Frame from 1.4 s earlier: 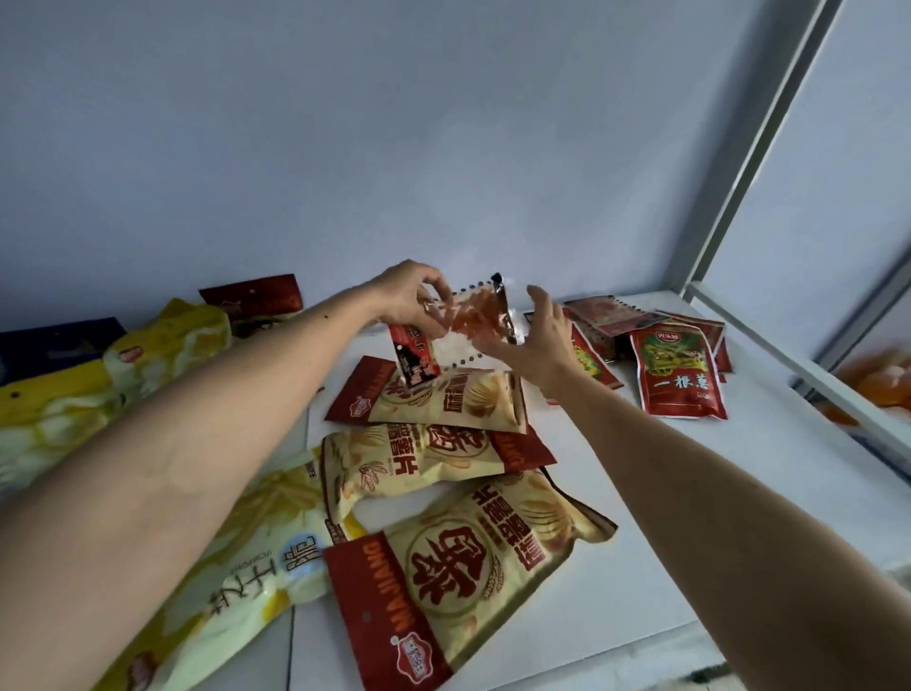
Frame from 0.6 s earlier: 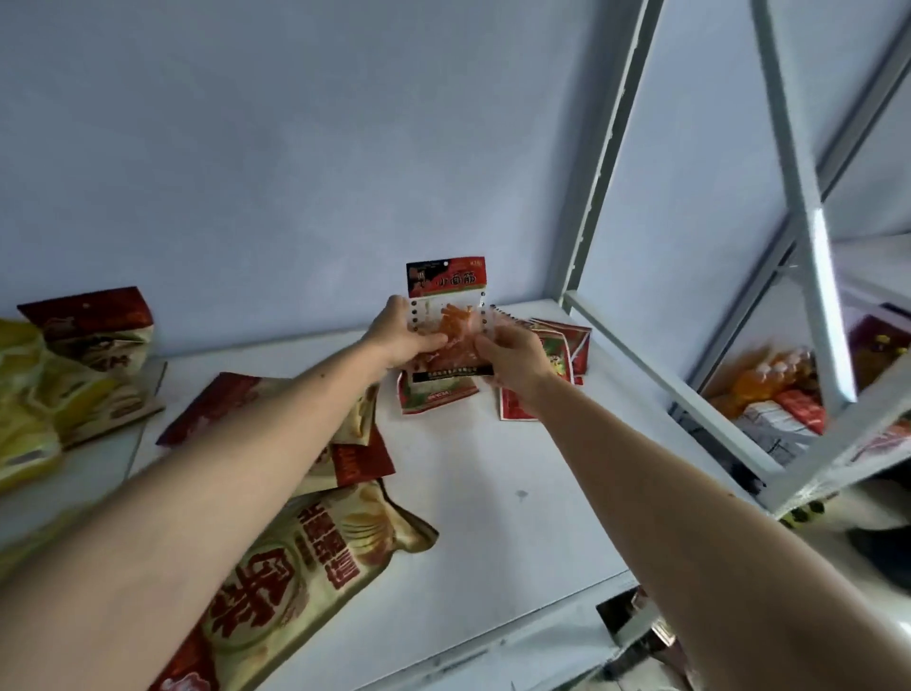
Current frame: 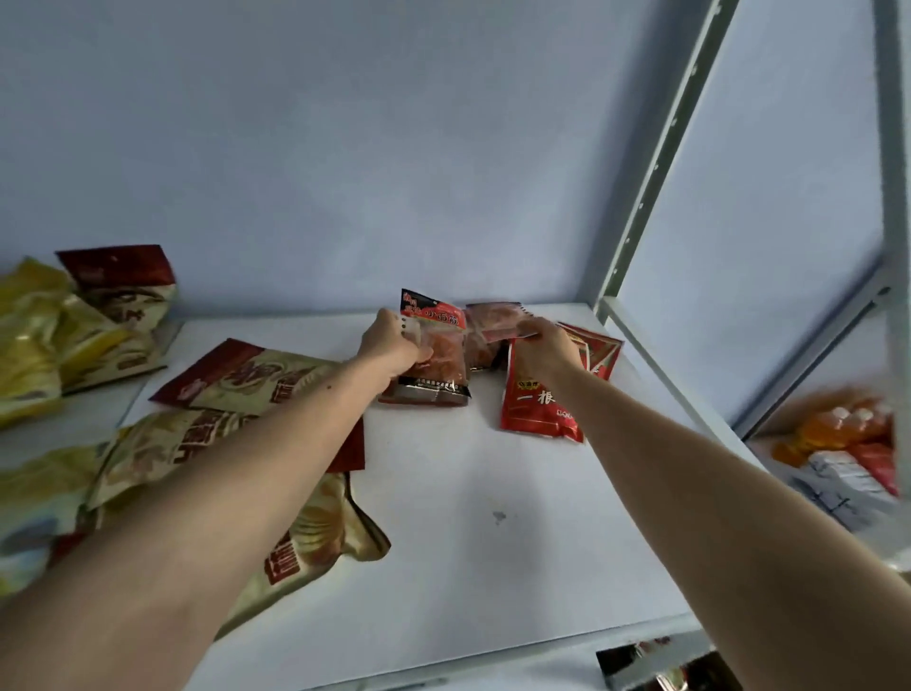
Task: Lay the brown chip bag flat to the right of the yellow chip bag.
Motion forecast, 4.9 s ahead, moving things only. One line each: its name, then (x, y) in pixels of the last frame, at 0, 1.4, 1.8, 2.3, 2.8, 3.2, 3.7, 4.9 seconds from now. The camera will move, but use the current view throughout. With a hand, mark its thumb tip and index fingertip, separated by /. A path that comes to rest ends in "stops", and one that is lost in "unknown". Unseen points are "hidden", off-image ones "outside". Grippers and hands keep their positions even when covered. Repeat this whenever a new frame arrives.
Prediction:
clear spicy snack packet with red top: (430, 350) (374, 372) (363, 383) (380, 364) (375, 362) (402, 359) hidden (442, 320)
clear spicy snack packet with red top: (498, 321) (369, 311) (373, 323) (387, 303) (379, 304) (400, 314) (441, 323) (457, 369)
clear spicy snack packet with red top: (483, 353) (483, 353) (483, 353) (483, 353) (436, 324) (447, 338) (420, 267) (430, 297)
red and green snack packet: (418, 375) (418, 375) (432, 357) (528, 394) (490, 436) stops
left hand: (426, 350)/(412, 334) (357, 316)/(311, 286) (367, 326)/(351, 321) (376, 316)/(370, 309) (370, 318)/(365, 314) (395, 334)/(395, 320) (429, 326)/(425, 305) (440, 330)/(427, 331)
right hand: (526, 339)/(515, 321) (441, 365)/(463, 361) (442, 369)/(462, 363) (540, 355)/(514, 359) (450, 355)/(421, 338) (444, 306)/(451, 347) (450, 343)/(465, 329) (453, 341)/(478, 313)

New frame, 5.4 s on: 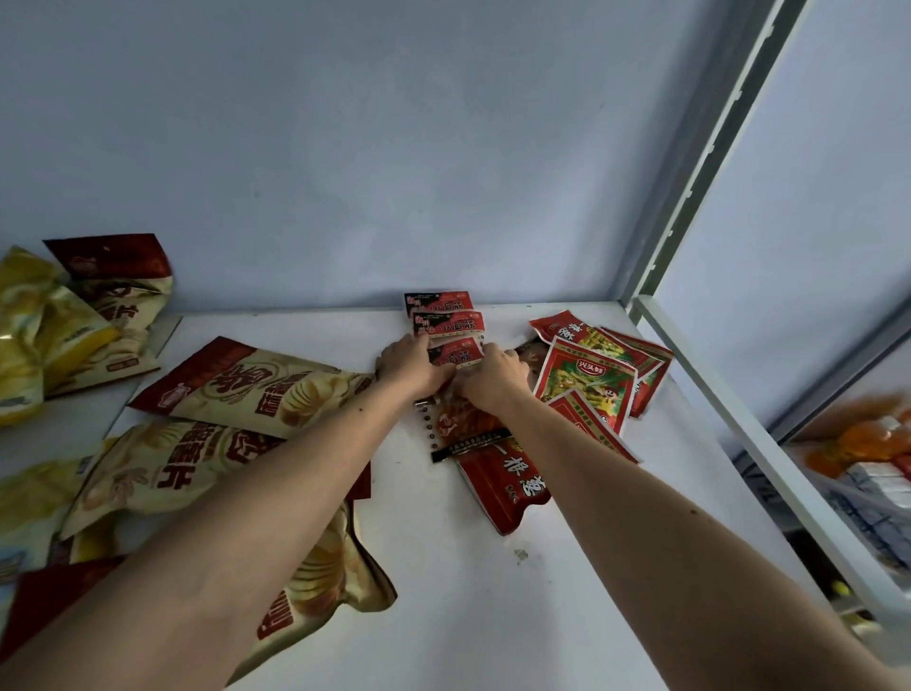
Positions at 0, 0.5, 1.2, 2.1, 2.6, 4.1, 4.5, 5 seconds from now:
clear spicy snack packet with red top: (463, 406) (439, 389) (491, 441) stops
red and green snack packet: (510, 477) (510, 477) (569, 474) (609, 460) (610, 453) (504, 362) (497, 361) (489, 340)
red and green snack packet: (585, 385) (585, 385) (682, 431) (622, 407) (717, 400) (535, 285) (523, 280) (511, 241)
red and green snack packet: (635, 358) (635, 358) (635, 358) (635, 358) hidden (587, 334) (592, 335) (587, 320)
left hand: (459, 363)/(432, 345) (439, 335)/(432, 310) (573, 441)/(538, 390) (521, 368)/(524, 366) (568, 362)/(567, 381) (492, 348)/(480, 332) (485, 345)/(471, 331) (480, 318)/(467, 304)
right hand: (464, 372)/(485, 355) (461, 356)/(490, 336) (589, 439)/(602, 418) (635, 393)/(624, 387) (614, 369)/(611, 365) (619, 359)/(623, 354) (617, 321)/(612, 338) (615, 325)/(649, 300)

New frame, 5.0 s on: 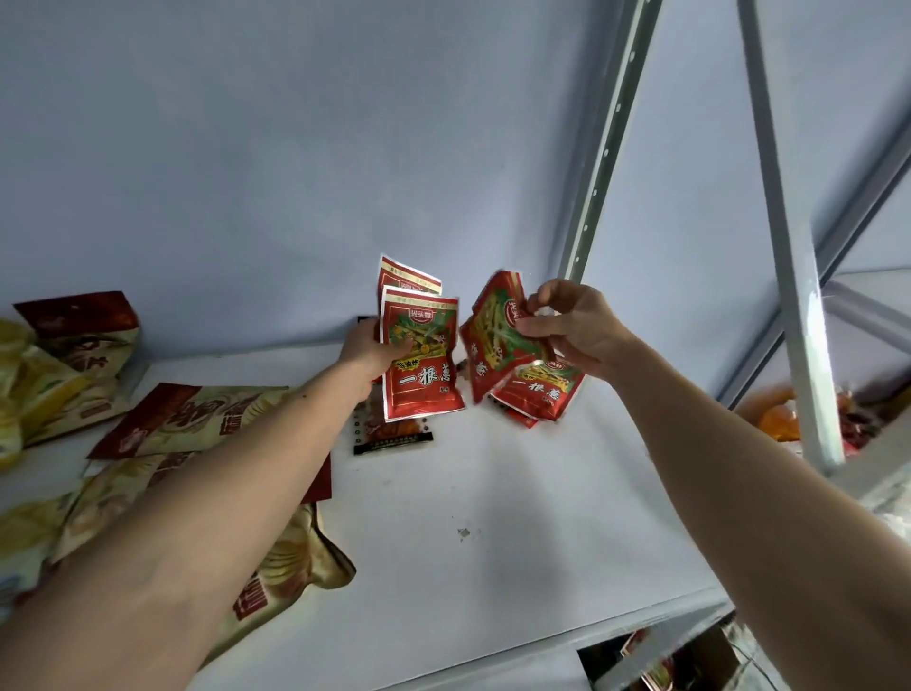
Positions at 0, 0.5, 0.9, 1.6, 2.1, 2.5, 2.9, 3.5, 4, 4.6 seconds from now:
clear spicy snack packet with red top: (518, 415) (518, 415) (518, 415) (518, 415) (518, 415) (518, 415) (518, 415) (518, 415) (514, 376) (501, 467)
red and green snack packet: (420, 355) (445, 350) (448, 349) (470, 305) (453, 311) (444, 311) (437, 299) (434, 294) (428, 307) (443, 278)
red and green snack packet: (408, 278) (463, 288) (453, 277) (446, 265) (427, 279) (418, 279) (413, 266) (382, 276) (374, 293) (388, 266)
red and green snack packet: (500, 333) (501, 400) (505, 383) (475, 389) (456, 386) (447, 387) (442, 374) (435, 321) (437, 335) (451, 304)
red and green snack packet: (542, 388) (542, 388) (542, 388) (542, 388) (538, 372) (538, 372) (537, 324) (457, 399) (440, 404) (457, 375)
left hand: (417, 340)/(407, 330) (450, 340)/(446, 339) (443, 329)/(441, 328) (449, 319)/(456, 322) (449, 364)/(436, 346) (443, 363)/(428, 346) (434, 346)/(421, 338) (410, 317)/(412, 332) (439, 375)/(413, 355) (455, 342)/(428, 319)
right hand: (516, 334)/(538, 313) (492, 378)/(484, 354) (494, 356)/(493, 337) (479, 345)/(493, 322) (530, 380)/(566, 378) (521, 394)/(564, 389) (535, 349)/(541, 344) (465, 419)/(471, 386) (484, 385)/(493, 400) (520, 416)/(525, 458)

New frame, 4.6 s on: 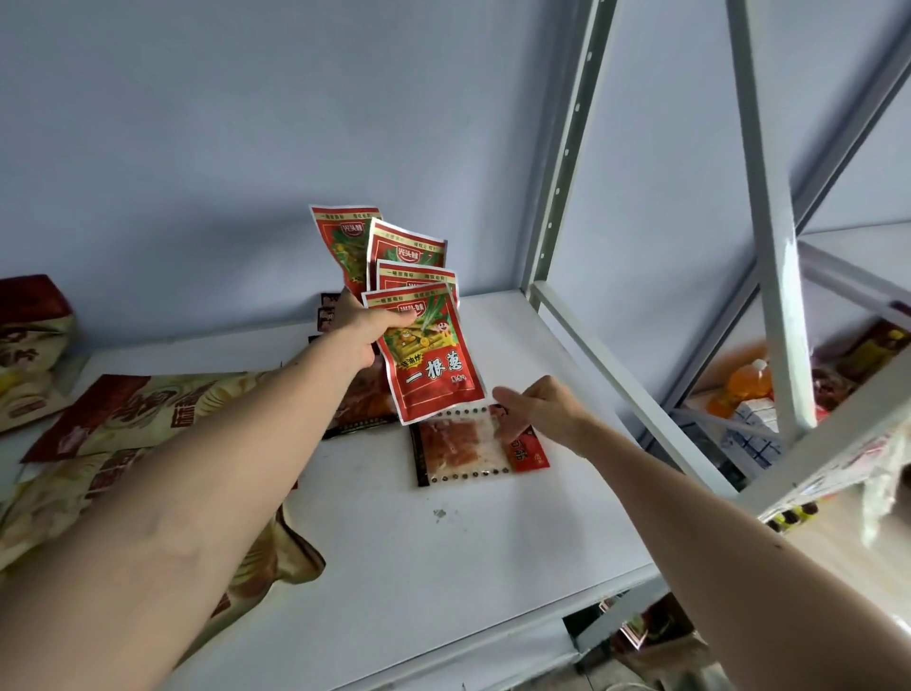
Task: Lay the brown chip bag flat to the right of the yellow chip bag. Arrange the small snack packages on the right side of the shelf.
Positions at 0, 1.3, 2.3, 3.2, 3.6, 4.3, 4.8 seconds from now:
clear spicy snack packet with red top: (477, 445) (472, 453) (470, 482) (357, 410) (355, 403) (363, 395) (363, 395)
red and green snack packet: (407, 248) (465, 288) stops
red and green snack packet: (346, 237) (451, 268) stops
red and green snack packet: (417, 276) (473, 309) stops
red and green snack packet: (426, 352) (488, 362) stops
brown Majiang chip bag: (149, 412) (149, 412) (149, 412) (149, 412) (149, 412) (195, 402) (205, 376)
brown Majiang chip bag: (93, 489) (93, 489) (93, 489) (93, 489) (93, 489) (197, 474) (202, 457)
left hand: (424, 317)/(394, 294) (490, 327)/(441, 312) (450, 530)/(432, 484) (291, 455)/(266, 383) (289, 485)/(254, 399) (120, 512)/(138, 431) (121, 502)/(148, 406)
right hand: (494, 391)/(500, 435) (493, 321)/(500, 317) (494, 465)/(518, 454) (343, 373)/(344, 338) (330, 438)/(340, 400) (173, 431)/(240, 392) (182, 388)/(236, 351)

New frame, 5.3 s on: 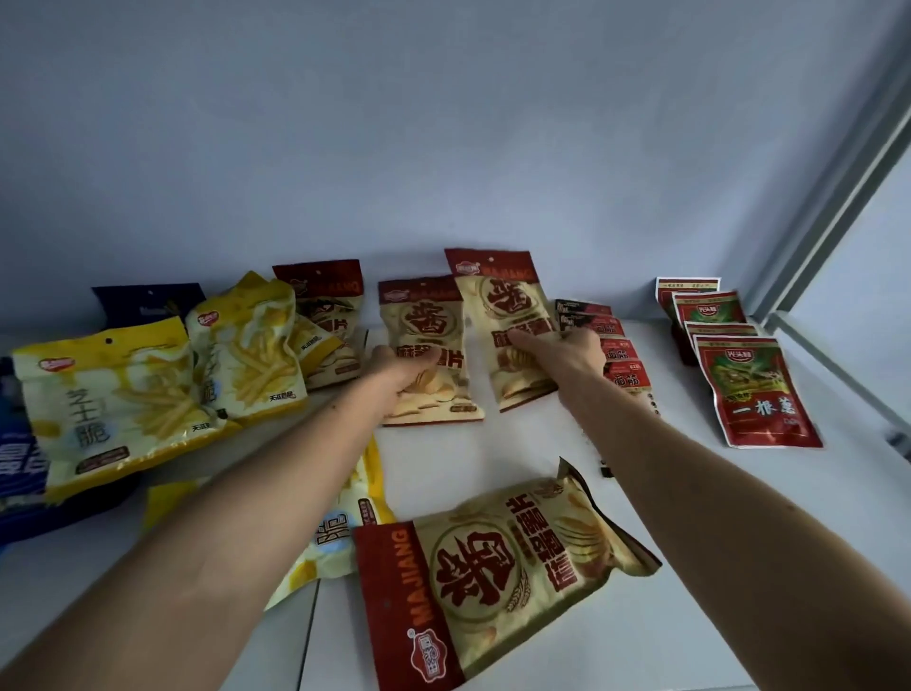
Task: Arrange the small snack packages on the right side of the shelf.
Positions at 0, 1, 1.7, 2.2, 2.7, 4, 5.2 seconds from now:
brown Majiang chip bag: (508, 325) (482, 295) stops
brown Majiang chip bag: (427, 350) (486, 388) (470, 360) stops
brown Majiang chip bag: (491, 567) (491, 567) (491, 567) (498, 557) (505, 574) (512, 436) (513, 340)
left hand: (450, 343)/(410, 357) (483, 370)/(475, 344) (473, 388)/(410, 351) (503, 629)/(479, 494) (507, 679)/(497, 527) (447, 569)/(413, 443) (291, 462)/(289, 353)
right hand: (505, 335)/(534, 345) (472, 404)/(523, 373) (507, 415)/(571, 387) (535, 561)/(597, 531) (535, 635)/(555, 591) (511, 473)/(539, 429) (325, 356)/(358, 359)

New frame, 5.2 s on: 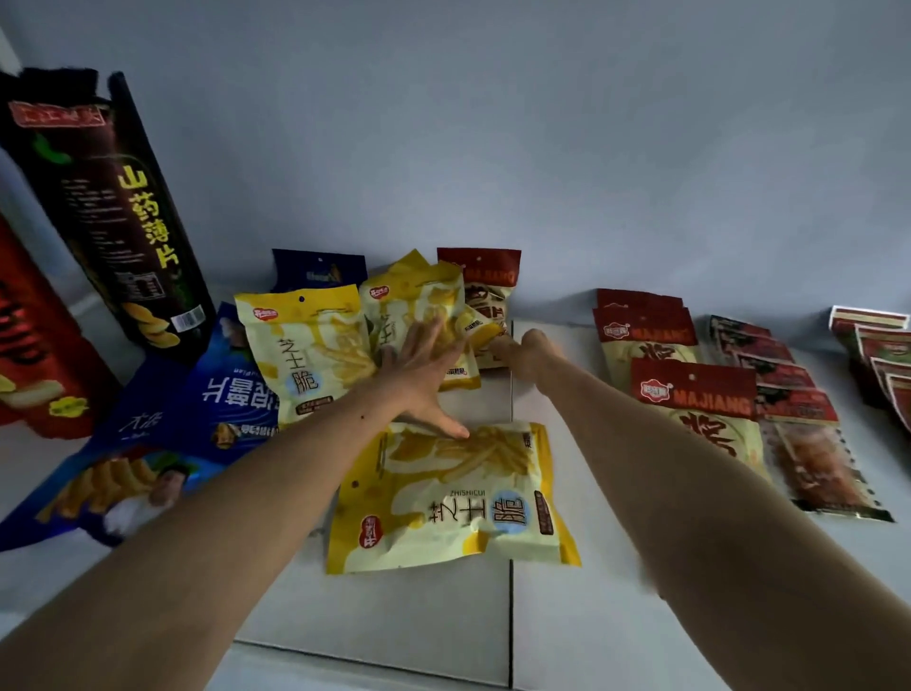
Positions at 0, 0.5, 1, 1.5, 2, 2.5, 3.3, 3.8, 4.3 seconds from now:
brown Majiang chip bag: (639, 299) (639, 299) (639, 299) (639, 299) (639, 299) (639, 299) (652, 300) (658, 259) (667, 259)
brown Majiang chip bag: (648, 339) (648, 339) (648, 339) (648, 339) (648, 339) (648, 339) (614, 320) (661, 289) (662, 292)
brown Majiang chip bag: (481, 303) (525, 297) (705, 416) (756, 573) (760, 567) (750, 543) (722, 536) (700, 497) (714, 499)
left hand: (464, 437)/(465, 333) (457, 436)/(448, 338) (538, 484)/(530, 387) (584, 580)/(570, 454) (556, 585)/(535, 459) (690, 454)/(619, 411) (631, 337)/(623, 339) (639, 283)/(636, 305) (607, 322)/(562, 307)
right hand: (493, 340)/(516, 349) (547, 322)/(548, 327) (743, 486)/(742, 485) (783, 630)/(854, 570) (695, 577)/(731, 506) (758, 526)/(817, 497) (698, 464)/(761, 421) (685, 434)/(748, 398) (706, 426)/(781, 402)

